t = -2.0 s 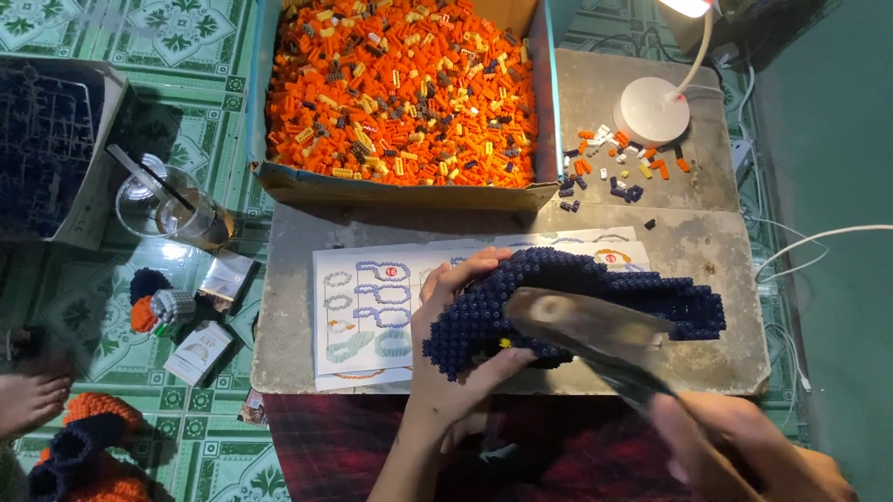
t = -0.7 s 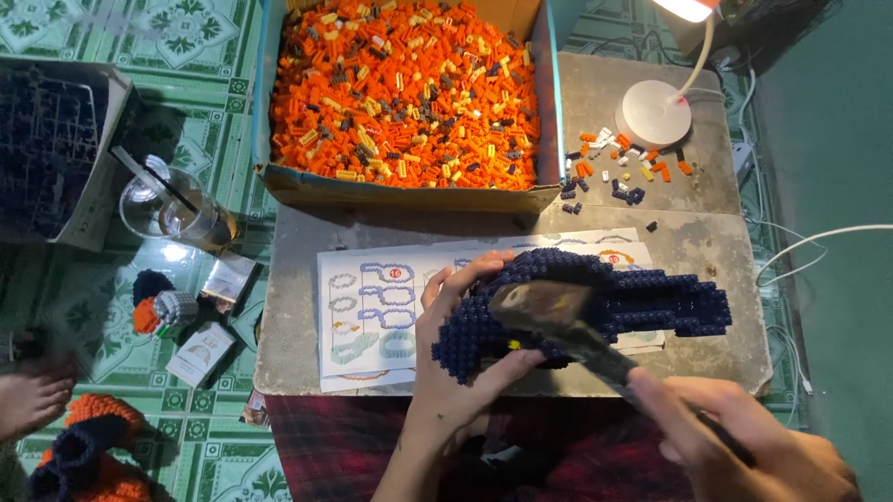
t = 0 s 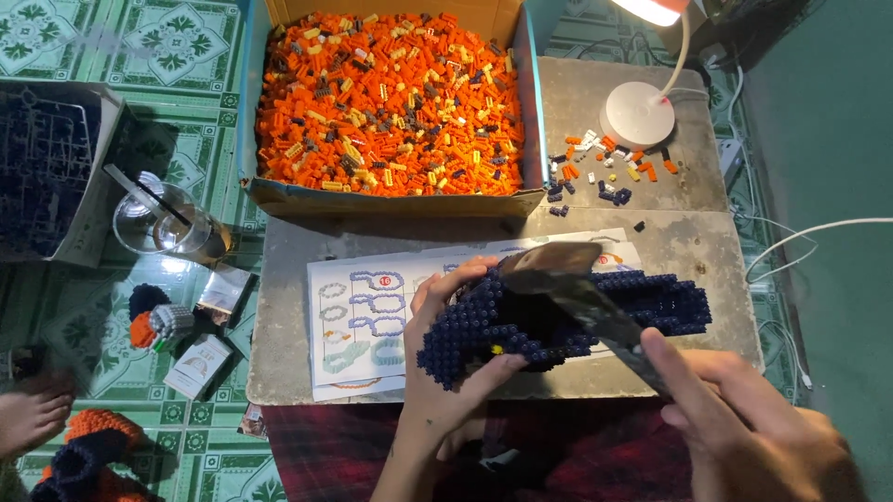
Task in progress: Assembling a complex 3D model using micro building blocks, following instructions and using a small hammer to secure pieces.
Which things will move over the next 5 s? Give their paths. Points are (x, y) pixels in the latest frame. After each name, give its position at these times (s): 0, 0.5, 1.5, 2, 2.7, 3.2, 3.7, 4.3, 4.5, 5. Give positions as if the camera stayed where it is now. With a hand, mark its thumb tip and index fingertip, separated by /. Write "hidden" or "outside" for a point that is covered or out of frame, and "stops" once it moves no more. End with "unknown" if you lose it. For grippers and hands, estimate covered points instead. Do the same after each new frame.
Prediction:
dark blue micro block model: (530, 314) (533, 310) (539, 350) (566, 395) (537, 382) (534, 381) (525, 383) (517, 384) (518, 381) (516, 330)
small hammer with worn handle: (617, 330) (693, 336) (663, 298) (715, 316) stops
left hand: (527, 366)/(492, 274) (548, 390)/(491, 256) (558, 431)/(514, 327) (538, 419)/(523, 427) (518, 426)/(539, 469) (513, 423)/(529, 468) (503, 423)/(525, 476) (498, 423)/(521, 477) (505, 427)/(523, 474) (488, 410)/(474, 347)
right hand: (672, 394)/(644, 339) (733, 398)/(723, 353) (662, 367)/(673, 328) (726, 432)/(656, 322) (720, 427)/(662, 355) (727, 437)/(663, 364) (723, 416)/(683, 383) (728, 399)/(693, 386) (722, 393)/(690, 379) (660, 382)/(715, 329)

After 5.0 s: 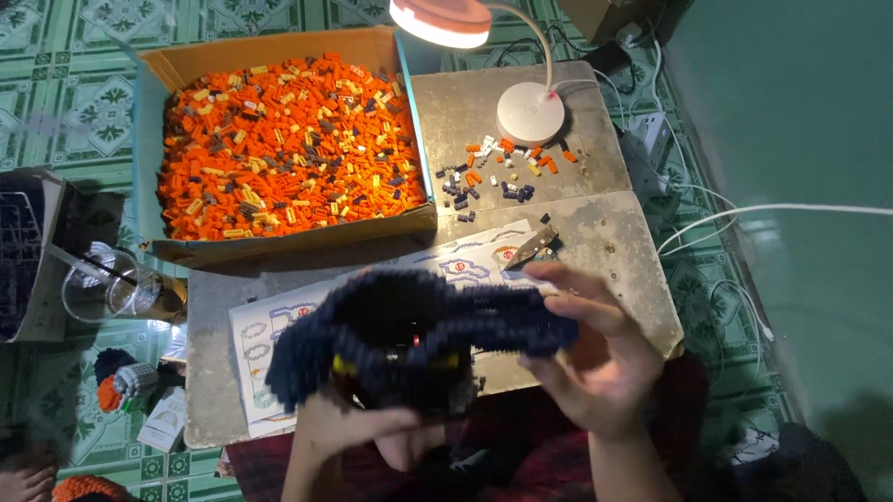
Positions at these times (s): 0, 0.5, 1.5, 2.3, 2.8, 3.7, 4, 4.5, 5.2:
dark blue micro block model: (407, 342) (398, 325) (410, 343) (417, 349) (418, 345) (363, 334) (357, 324) (356, 323) (416, 346)
small hammer with worn handle: (547, 255) (547, 255) (547, 255) (547, 255) (547, 255) (547, 255) (553, 287) (522, 282) (562, 328)
left hand: (413, 420)/(397, 362) (398, 382)/(378, 322) (414, 405)/(398, 349) (420, 408)/(409, 374) (420, 405)/(404, 364) (405, 385)/(305, 304) (411, 368)/(302, 303) (389, 361)/(312, 297) (357, 319)/(365, 306)
right hand: (517, 368)/(547, 310) (495, 330)/(522, 298) (490, 338)/(514, 310) (495, 340)/(524, 316) (504, 349)/(543, 313) (599, 329)/(613, 278) (598, 343)/(606, 299) (656, 385)/(651, 329) (641, 422)/(648, 407)

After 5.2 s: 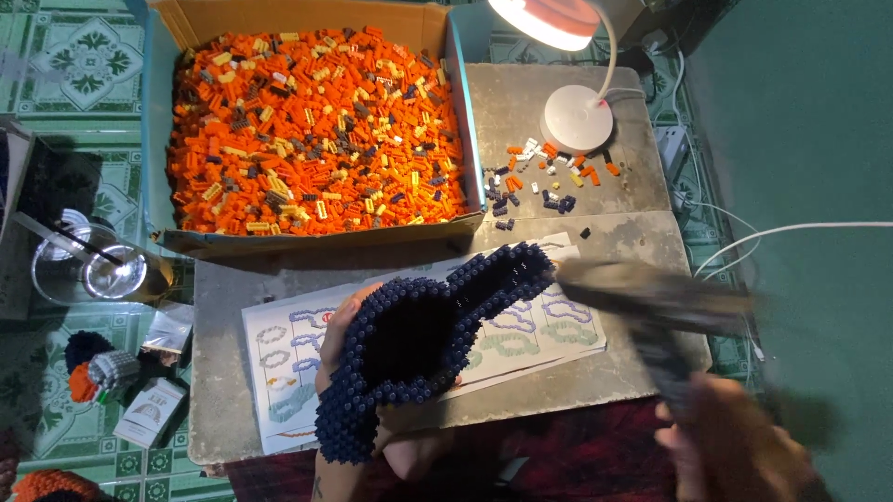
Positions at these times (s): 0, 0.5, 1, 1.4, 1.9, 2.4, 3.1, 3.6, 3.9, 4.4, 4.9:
small hammer with worn handle: (667, 365) (668, 383) (641, 372) (621, 361) (690, 400) (707, 378) (723, 414) (633, 428) (628, 411) stops
left hand: (351, 303)/(360, 289) (373, 332)/(365, 307) (393, 375)/(360, 335) (447, 377)/(371, 309) (412, 348)/(380, 301) (455, 362)/(379, 303) (336, 432)/(336, 417) (490, 489)/(495, 388) (495, 493)/(497, 403) (491, 500)/(499, 399) outside/(487, 414)
right hand: (672, 437)/(682, 423) (695, 414)/(660, 389) (658, 454)/(654, 403) (675, 461)/(683, 412) (679, 449)/(710, 406) (734, 409)/(692, 421) (694, 462)/(723, 411) (674, 466)/(648, 430) (668, 460)/(642, 420) (674, 470)/(663, 431) (663, 447)/(655, 422)

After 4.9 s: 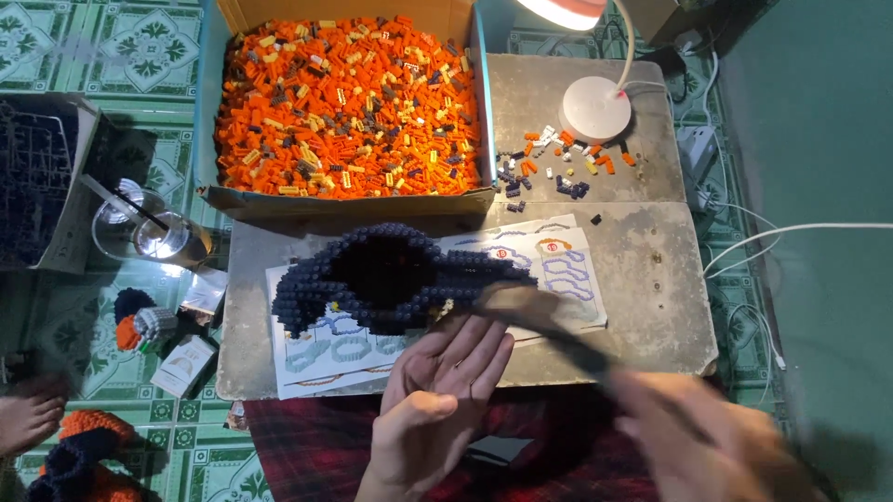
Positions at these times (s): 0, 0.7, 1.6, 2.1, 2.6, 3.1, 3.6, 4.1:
dark blue micro block model: (393, 279) (399, 277) (397, 268) (395, 269) (388, 273) (481, 317) (509, 406) (500, 429)
small hammer with worn handle: (593, 363) (649, 277) (634, 302) stops
left hand: (448, 420)/(452, 335) (482, 396)/(476, 323) (491, 343)/(495, 292) (479, 323)/(491, 298) (473, 312)/(484, 253) (470, 326)/(501, 241) (521, 443)/(510, 368) (494, 473)/(517, 390)
right hand: (635, 411)/(626, 382) (663, 338)/(661, 287) (521, 322)/(519, 308) (520, 321)/(517, 311) (500, 327)/(513, 249) (513, 343)/(533, 299) (549, 438)/(566, 391) (559, 477)/(559, 437)

